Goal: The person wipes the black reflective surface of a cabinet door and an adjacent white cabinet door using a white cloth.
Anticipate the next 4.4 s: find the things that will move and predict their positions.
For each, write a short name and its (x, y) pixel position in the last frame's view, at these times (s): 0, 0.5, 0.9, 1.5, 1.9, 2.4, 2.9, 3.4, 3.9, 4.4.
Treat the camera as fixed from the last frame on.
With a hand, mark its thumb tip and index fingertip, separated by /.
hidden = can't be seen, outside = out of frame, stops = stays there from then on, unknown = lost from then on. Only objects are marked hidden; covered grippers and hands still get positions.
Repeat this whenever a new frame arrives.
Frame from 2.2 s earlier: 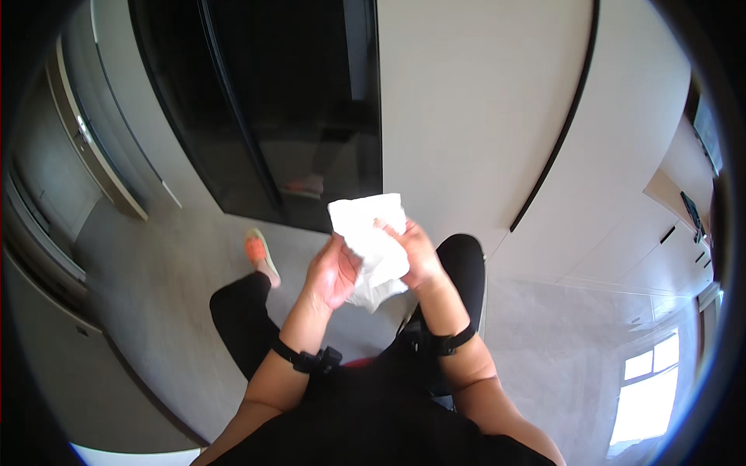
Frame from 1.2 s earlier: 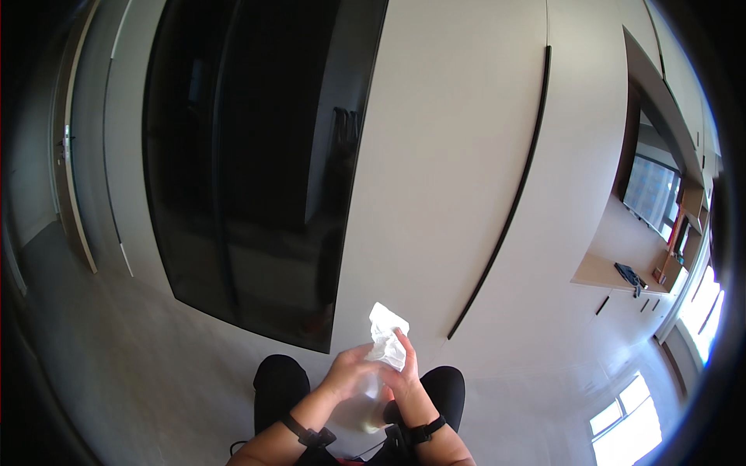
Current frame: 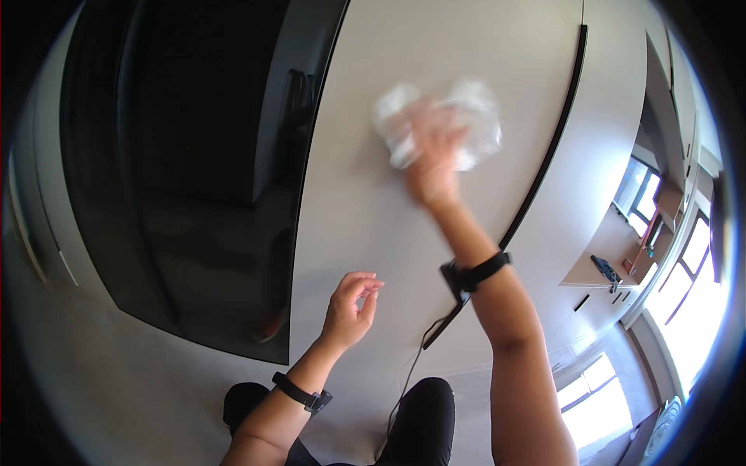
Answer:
white cloth: (439, 122) (538, 45) (395, 74) (427, 102) (368, 216) (504, 164) (506, 196) (490, 231) (478, 204) (347, 272)
left hand: (373, 292)/(379, 286) (345, 298)/(350, 292) (340, 299)/(346, 295) (333, 296)/(339, 291) (337, 300)/(342, 296) (334, 304)/(339, 302) (335, 306)/(340, 303) (338, 304)/(343, 301) (330, 301)/(334, 297) (292, 279)/(292, 275)
right hand: (418, 155)/(410, 115) (514, 45)/(520, 23) (414, 106)/(384, 76) (441, 142)/(421, 116) (382, 251)/(359, 220) (463, 181)/(488, 153) (469, 209)/(494, 186) (458, 243)/(482, 221) (449, 221)/(465, 193) (362, 289)/(342, 276)

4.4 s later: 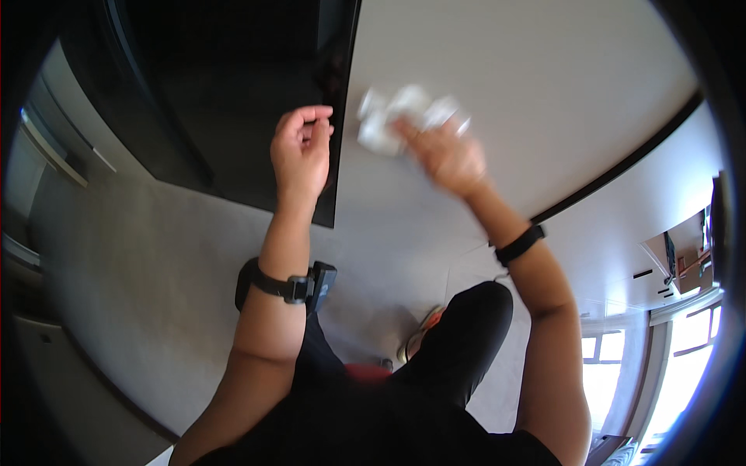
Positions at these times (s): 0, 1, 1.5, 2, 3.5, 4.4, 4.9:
white cloth: (408, 119) hidden hidden (429, 141) (603, 157) (526, 200) (457, 252)
left hand: (325, 118)/(327, 112) (374, 118)/(375, 103) (380, 137)/(364, 106) (385, 180)/(356, 169) (411, 178)/(410, 147) (445, 209)/(448, 181) (445, 224)/(451, 199)
right hand: (425, 146)/(400, 123) (368, 251)/(362, 242) (371, 209)/(357, 189) (439, 169)/(425, 154) (554, 152)/(596, 150) (501, 197)/(514, 192) (460, 248)/(465, 247)

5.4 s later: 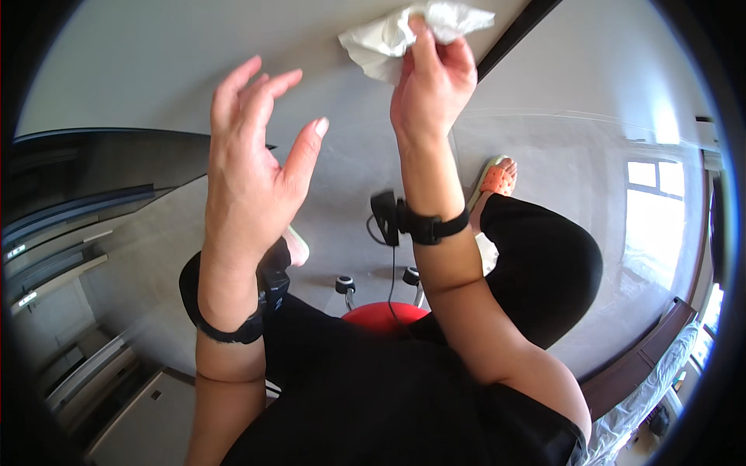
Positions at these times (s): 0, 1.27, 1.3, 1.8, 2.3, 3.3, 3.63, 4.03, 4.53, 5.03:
white cloth: (410, 35) (376, 89) (380, 94) (374, 105) (370, 61) hidden hidden outside (446, 47) (458, 156)
left hand: (318, 123)/(298, 79) (299, 113)/(271, 73) (295, 114)/(266, 75) (285, 143)/(246, 115) (283, 164)/(249, 148) (311, 153)/(285, 137) (350, 159)/(326, 139) (370, 132)/(340, 102) (434, 32)/outside outside
right hand: (416, 26)/(421, 21) (376, 80)/(384, 76) (378, 87)/(386, 82) (373, 98)/(377, 91) (361, 76)/(349, 69) unknown

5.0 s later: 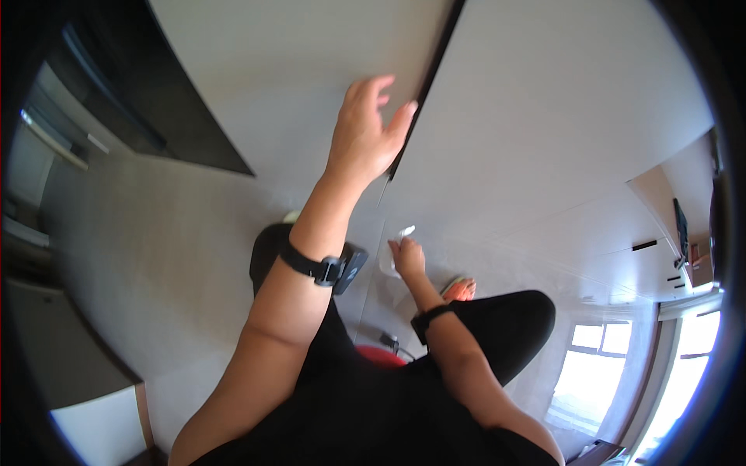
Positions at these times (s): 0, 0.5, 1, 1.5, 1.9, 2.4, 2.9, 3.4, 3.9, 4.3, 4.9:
white cloth: (396, 248) hidden (481, 83) hidden (520, 52) hidden hidden (482, 68) (411, 227) (550, 63) (522, 78)
left hand: (409, 108)/(388, 82) (418, 99)/(413, 86) (415, 116)/(414, 103) (417, 133)/(417, 122) (417, 136)/(418, 127) (440, 149)/(441, 140) (452, 160)/(454, 151) (421, 132)/(422, 124) (385, 102)/(382, 93) (406, 119)/(400, 105) (400, 134)/(397, 119)

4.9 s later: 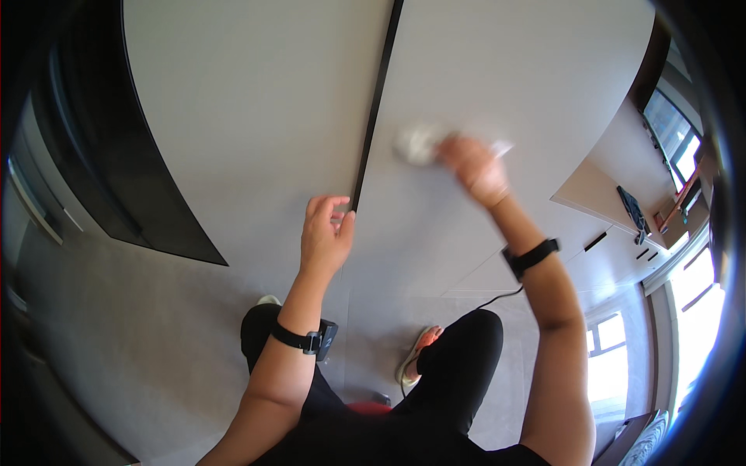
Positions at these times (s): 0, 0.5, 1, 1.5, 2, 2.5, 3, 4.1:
white cloth: (445, 144) (414, 185) (450, 14) (536, 29) (554, 122) (593, 131) (558, 108) (514, 134)
left hand: (351, 214)/(347, 202) (383, 219)/(357, 184) (383, 225)/(358, 186) (373, 231)/(360, 198) (373, 226)/(344, 189) (378, 231)/(347, 191) (375, 228)/(343, 189) (379, 227)/(354, 191)
right hand: (454, 155)/(445, 147) (419, 197)/(401, 186) (413, 52)/(411, 18) (504, 66)/(504, 38) (518, 144)/(531, 116) (549, 123)/(576, 108) (512, 115)/(543, 97) (480, 156)/(488, 128)

